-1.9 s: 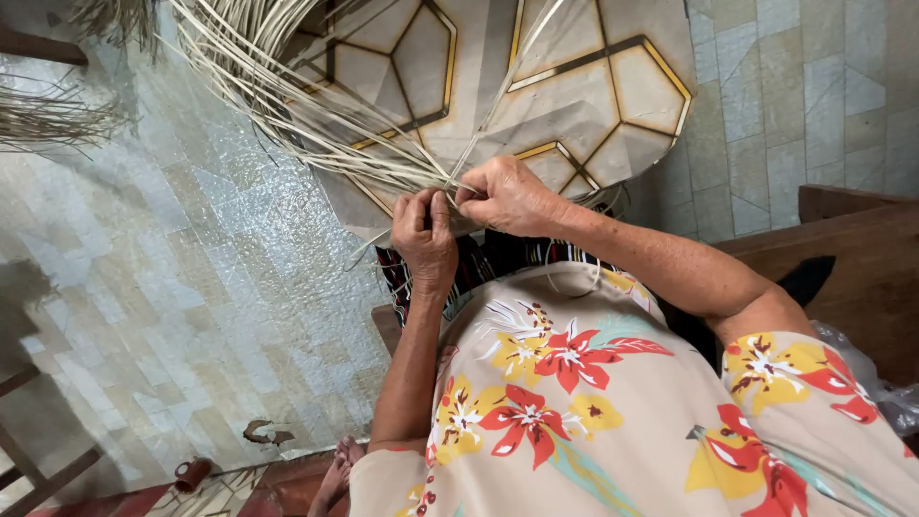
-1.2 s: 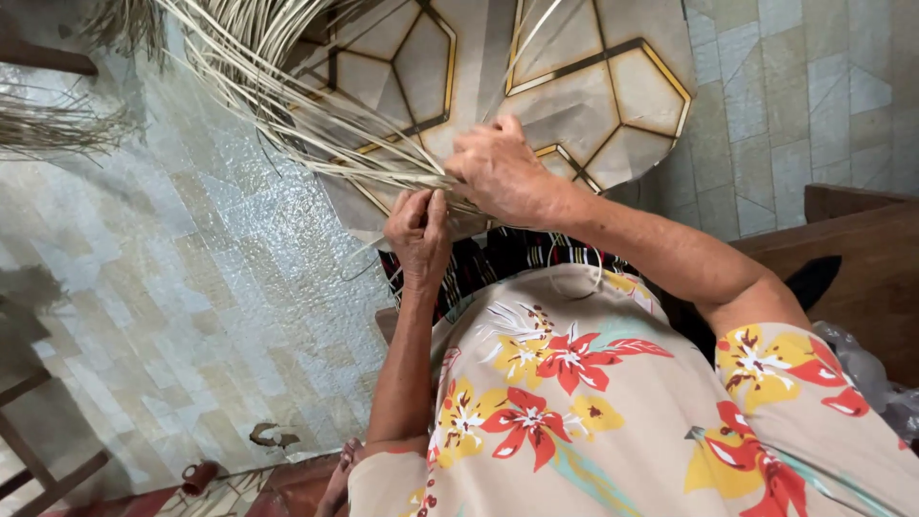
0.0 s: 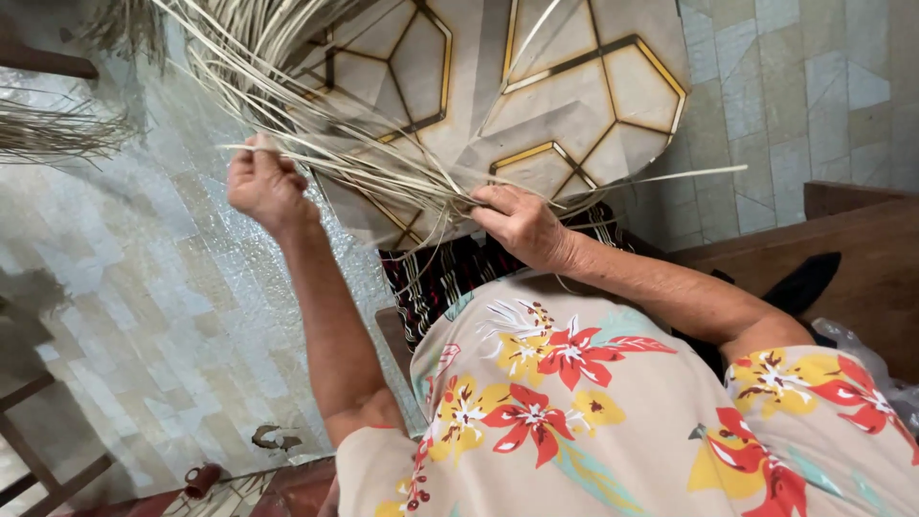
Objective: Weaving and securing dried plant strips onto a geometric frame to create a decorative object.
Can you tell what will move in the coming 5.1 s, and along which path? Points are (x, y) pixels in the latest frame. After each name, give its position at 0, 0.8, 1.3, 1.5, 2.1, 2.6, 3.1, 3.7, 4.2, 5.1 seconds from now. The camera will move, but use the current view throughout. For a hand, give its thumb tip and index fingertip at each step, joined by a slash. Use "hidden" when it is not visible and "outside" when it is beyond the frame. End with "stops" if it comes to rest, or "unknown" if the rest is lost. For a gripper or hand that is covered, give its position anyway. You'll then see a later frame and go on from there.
partly woven bunch of dried plant strips: (459, 201) (454, 213) (498, 209) (486, 191) (457, 169) (465, 161) (463, 158) (409, 152) (463, 177) (463, 177)
long dried plant strip: hidden hidden hidden hidden hidden hidden outside (360, 133) (450, 154) (520, 155)
left hand: (262, 142)/(259, 148) (395, 147)/(420, 129) outside/(279, 41) outside (444, 161)/(438, 158) (457, 158)/(438, 161) (448, 161)/(439, 156) (357, 207)/(431, 187) (367, 60)/(376, 58) outside
right hand: (469, 213)/(472, 214) (476, 222)/(492, 139) (503, 233)/(504, 237) (495, 201)/(502, 221) (462, 189)/(480, 205) (484, 33)/(485, 37) outside (386, 201)/(406, 195) (527, 188)/(518, 185) (791, 261)/(777, 272)

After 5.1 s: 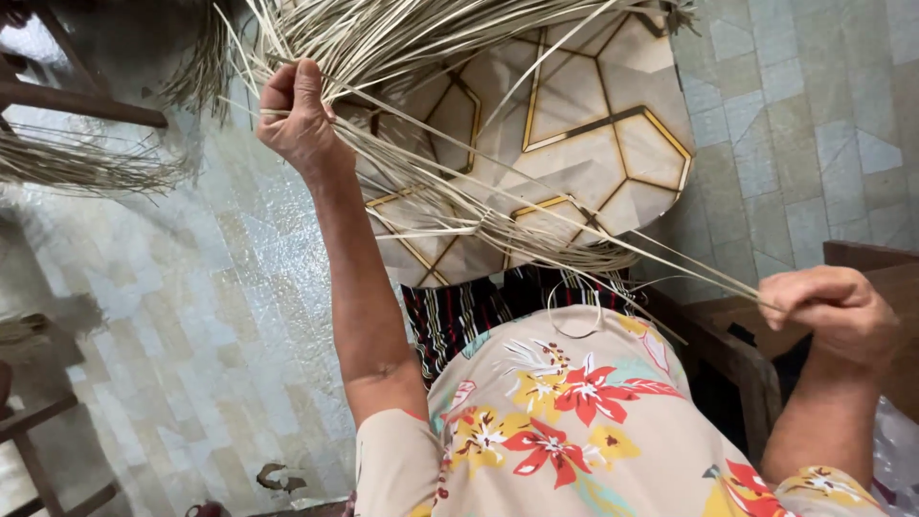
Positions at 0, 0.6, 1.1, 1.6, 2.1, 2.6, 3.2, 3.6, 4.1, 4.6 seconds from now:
partly woven bunch of dried plant strips: (491, 225) (491, 225) (491, 225) (497, 221) (487, 222) (480, 232) (462, 246) (449, 244) (436, 244) (440, 245)
long dried plant strip: (538, 208) (557, 172) (486, 209) (514, 195) (528, 187) (540, 180) (549, 167) hidden hidden hidden
left hand: (309, 65)/(301, 66) (296, 87)/(173, 99) (477, 209)/(478, 202) (482, 214)/(480, 222) (445, 238)/(440, 245) (462, 239)/(457, 237) (453, 252)/(447, 247) (443, 254)/(442, 248) (437, 248)/(437, 247) (440, 240)/(440, 239)
right hand: (795, 315)/(783, 325) (788, 256)/(786, 264) (493, 208)/(494, 217) (546, 180)/(550, 179) unknown

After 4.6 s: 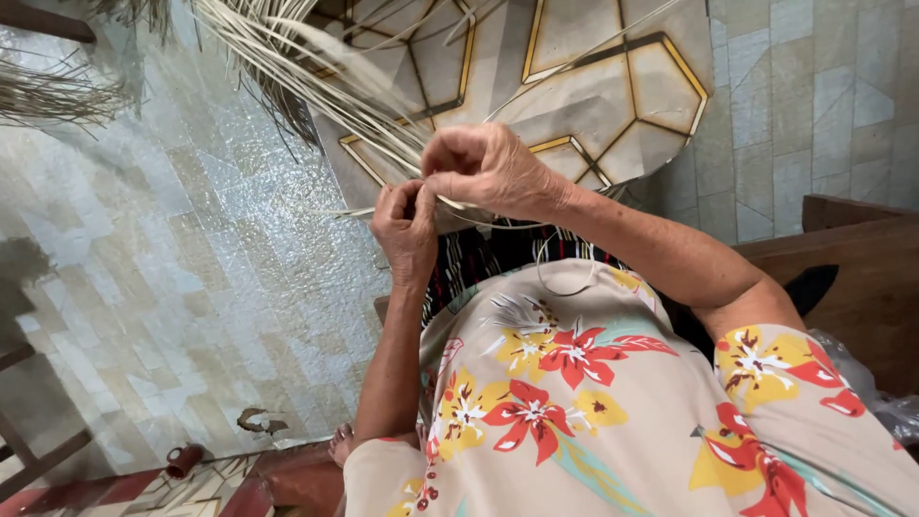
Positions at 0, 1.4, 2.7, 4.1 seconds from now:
partly woven bunch of dried plant strips: (429, 191) (429, 176) (441, 165) (428, 160)
left hand: (428, 185)/(428, 184) (430, 178)/(429, 179) (432, 167)/(430, 168) (423, 161)/(428, 171)
right hand: (427, 193)/(426, 187) (430, 171)/(434, 172) (453, 184)/(453, 186) (424, 158)/(429, 155)

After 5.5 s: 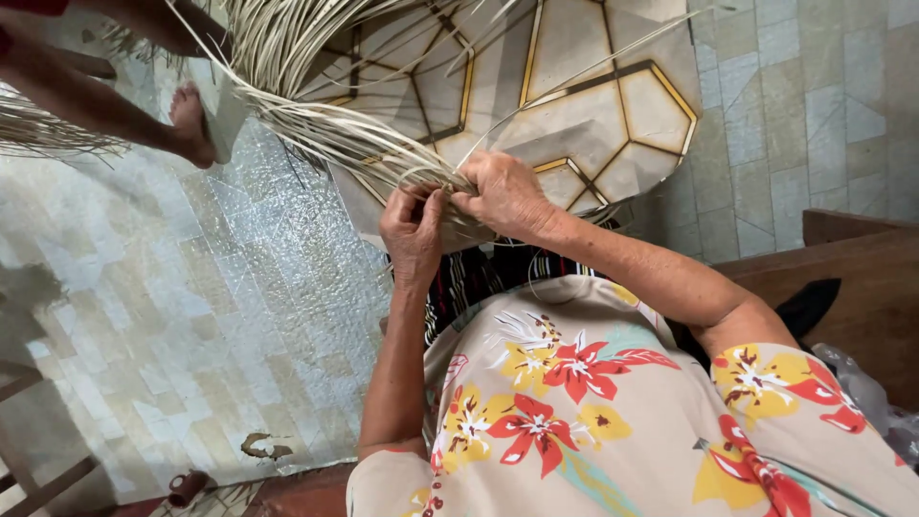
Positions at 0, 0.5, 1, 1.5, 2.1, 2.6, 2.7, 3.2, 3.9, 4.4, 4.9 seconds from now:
partly woven bunch of dried plant strips: (448, 187) (445, 190) (437, 187) (442, 183) (444, 196) (444, 198) (450, 201) (448, 199) (452, 208) (455, 206) (447, 206)
left hand: (439, 187)/(436, 188) (432, 189)/(434, 194) (440, 185)/(436, 199) (434, 185)/(439, 193) (437, 191)/(436, 193) (446, 183)/(444, 189) (443, 182)/(444, 189) (443, 186)/(442, 186) (227, 144)/(226, 149) (445, 167)/(423, 191) (437, 232)/(449, 265)
right hand: (455, 197)/(468, 195) (457, 207)/(466, 210) (438, 198)/(436, 196) (441, 177)/(455, 181) (643, 135)/(651, 104) (465, 224)/(469, 227) (460, 190)/(464, 188) (457, 185)/(457, 187) (470, 225)/(469, 227) (463, 220)/(464, 221) (472, 222)/(459, 179)

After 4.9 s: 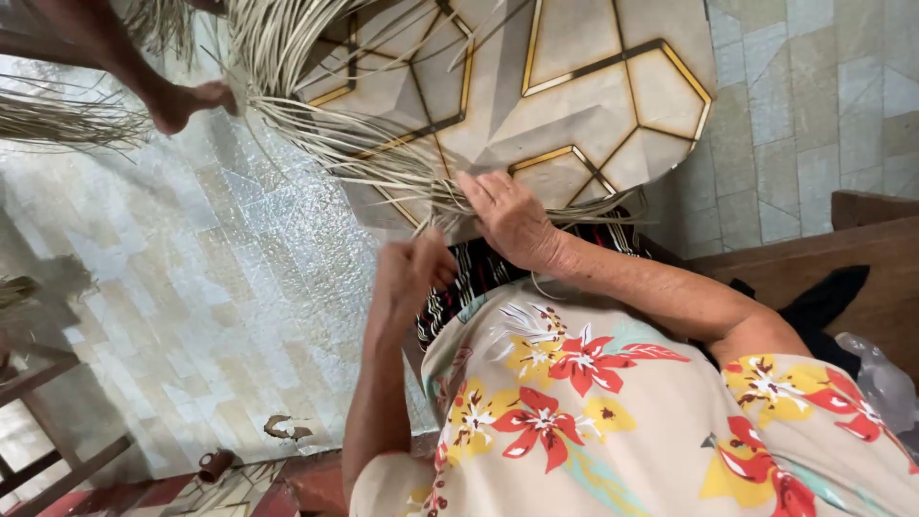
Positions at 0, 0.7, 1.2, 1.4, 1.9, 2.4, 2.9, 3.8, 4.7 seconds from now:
partly woven bunch of dried plant strips: (449, 200) (465, 184) (458, 166) (453, 161) (452, 162) (451, 164) (465, 171) (465, 171) (450, 167)
long dried plant strip: hidden hidden hidden hidden outside (465, 93) (417, 174) (484, 153) (479, 149)
left hand: (438, 228)/(451, 260) outside (446, 168)/(436, 170) (450, 171)/(437, 175) (450, 170)/(433, 173) (354, 230)/(412, 201) (275, 114)/(269, 120) (456, 171)/(462, 152) (425, 199)/(422, 196)
right hand: (475, 215)/(460, 173) (503, 185)/(480, 168) (468, 202)/(471, 161) (485, 57)/(474, 60) outside (385, 225)/(405, 222) (539, 237)/(550, 236) (512, 180)/(507, 182) (580, 94)/(568, 93)

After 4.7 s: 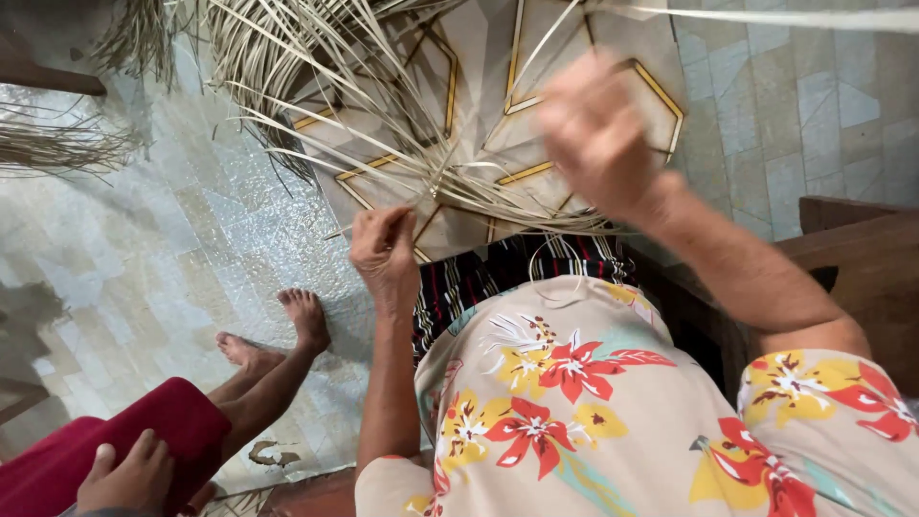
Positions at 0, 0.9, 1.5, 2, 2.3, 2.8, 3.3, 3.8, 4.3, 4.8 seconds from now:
partly woven bunch of dried plant strips: (438, 184) (423, 190) (436, 180) (445, 176) (443, 178) (426, 183) (419, 177) (429, 179) (446, 180) (438, 173)
left hand: (414, 215)/(411, 212) (423, 196)/(427, 195) (429, 184)/(434, 183) (434, 180)/(434, 179) (433, 180)/(435, 179) (436, 184)/(430, 178) (433, 186)/(431, 187) (427, 178)/(428, 177) (441, 175)/(429, 178) (436, 174)/(432, 184)
right hand: (562, 112)/(551, 111) (422, 192)/(428, 193) (440, 204)/(449, 201) (456, 190)/(469, 189) (453, 199)/(455, 200) (428, 208)/(412, 217) (431, 182)/(432, 181) (432, 206)/(427, 195) (459, 184)/(474, 184) (445, 188)/(447, 193)

